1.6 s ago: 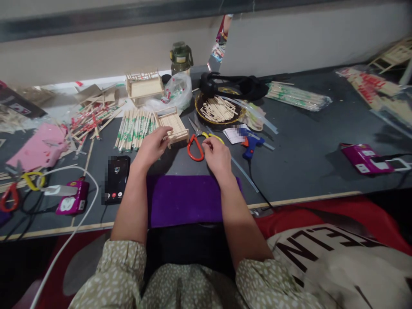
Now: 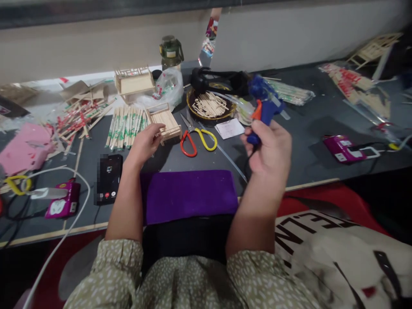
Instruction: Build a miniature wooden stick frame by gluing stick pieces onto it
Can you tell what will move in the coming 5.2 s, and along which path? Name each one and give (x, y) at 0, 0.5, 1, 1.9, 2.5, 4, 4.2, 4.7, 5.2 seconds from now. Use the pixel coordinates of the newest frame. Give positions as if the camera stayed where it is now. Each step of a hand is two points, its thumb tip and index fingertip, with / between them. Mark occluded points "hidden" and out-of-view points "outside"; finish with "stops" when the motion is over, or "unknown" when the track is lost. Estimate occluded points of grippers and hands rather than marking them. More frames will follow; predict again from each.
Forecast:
blue hot glue gun: (266, 99) (208, 115) (200, 134) (193, 147) (185, 154) (231, 100) (224, 105) (178, 158) (176, 155)
right hand: (249, 121)/(249, 123) (204, 128)/(199, 127) (192, 144)/(193, 149) (194, 154)/(192, 149) (188, 159)/(185, 154) (216, 102)/(216, 107) (212, 109)/(210, 117) (181, 160)/(178, 158) (178, 160)/(177, 157)

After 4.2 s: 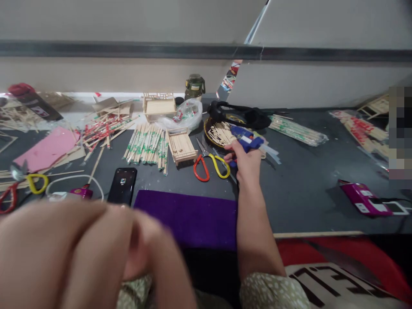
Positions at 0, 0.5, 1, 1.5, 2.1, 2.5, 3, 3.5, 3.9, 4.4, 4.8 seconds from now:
blue hot glue gun: (246, 140) (195, 182) (192, 178) stops
right hand: (232, 140)/(230, 147) (196, 183)/(193, 181) (192, 182)/(190, 180) (191, 183)/(188, 179) (191, 181)/(188, 179) (190, 180)/(189, 179) stops

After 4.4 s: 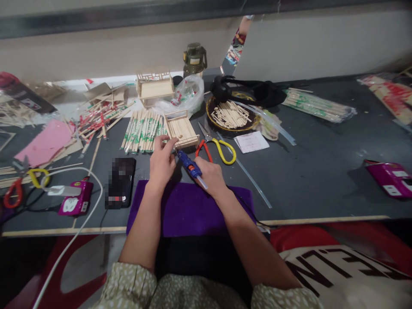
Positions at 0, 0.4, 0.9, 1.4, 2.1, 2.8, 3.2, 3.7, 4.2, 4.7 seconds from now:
blue hot glue gun: (190, 166) (190, 165) (190, 165) (191, 165) (193, 164) (196, 162) (198, 162) (201, 162) (204, 161) (207, 159)
right hand: (191, 168)/(191, 168) (190, 168)/(192, 168) (190, 168)/(192, 169) (188, 168)/(193, 169) (191, 168)/(195, 167) (192, 167)/(198, 167) (193, 166)/(200, 167) (196, 165)/(202, 167) (198, 164)/(205, 166) (200, 163)/(207, 166)

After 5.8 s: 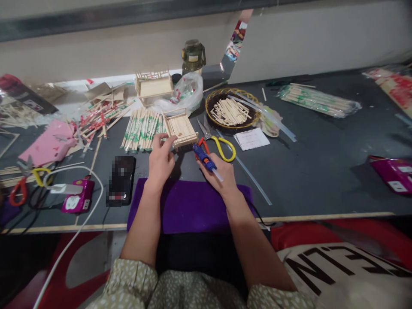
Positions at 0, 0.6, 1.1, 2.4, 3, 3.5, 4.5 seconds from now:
blue hot glue gun: (205, 158) (204, 157) (206, 157) (209, 156) (201, 161) (190, 162) (190, 160)
right hand: (198, 162)/(205, 165) (197, 162)/(205, 164) (199, 160)/(207, 165) (202, 159)/(210, 165) (195, 164)/(199, 165) (184, 165)/(190, 164) (184, 163)/(189, 163)

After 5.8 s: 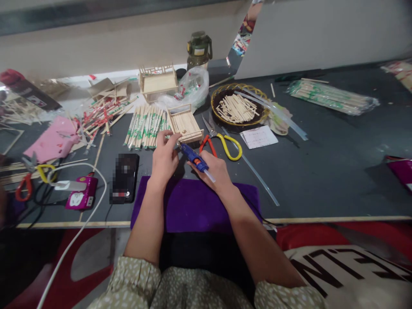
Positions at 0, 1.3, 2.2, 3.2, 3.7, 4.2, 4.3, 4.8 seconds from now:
blue hot glue gun: (194, 159) (195, 158) (195, 158) (195, 159) (195, 159) (200, 158) (201, 158) (205, 156)
right hand: (188, 162)/(197, 164) (188, 161)/(196, 163) (188, 162)/(196, 163) (188, 163)/(195, 163) (188, 163)/(196, 164) (191, 162)/(201, 164) (192, 161)/(201, 164) (196, 160)/(206, 164)

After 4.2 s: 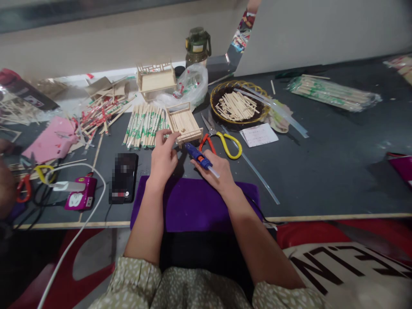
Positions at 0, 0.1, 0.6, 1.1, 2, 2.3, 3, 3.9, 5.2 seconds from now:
blue hot glue gun: (199, 157) (200, 157) (204, 155) (212, 153) (217, 151) (218, 151) (204, 150) (208, 150) (230, 141)
left hand: (169, 152)/(181, 136) (169, 153)/(181, 136) (169, 152)/(181, 136) (169, 151)/(181, 136) (168, 151)/(181, 135) (168, 151)/(181, 135) (169, 151)/(176, 128) (165, 149)/(172, 136) (177, 149)/(169, 131)
right hand: (191, 161)/(200, 163) (191, 160)/(201, 163) (195, 159)/(206, 163) (201, 156)/(212, 162) (207, 154)/(217, 160) (207, 153)/(217, 160) (190, 154)/(198, 159) (194, 155)/(199, 164) (219, 142)/(216, 153)

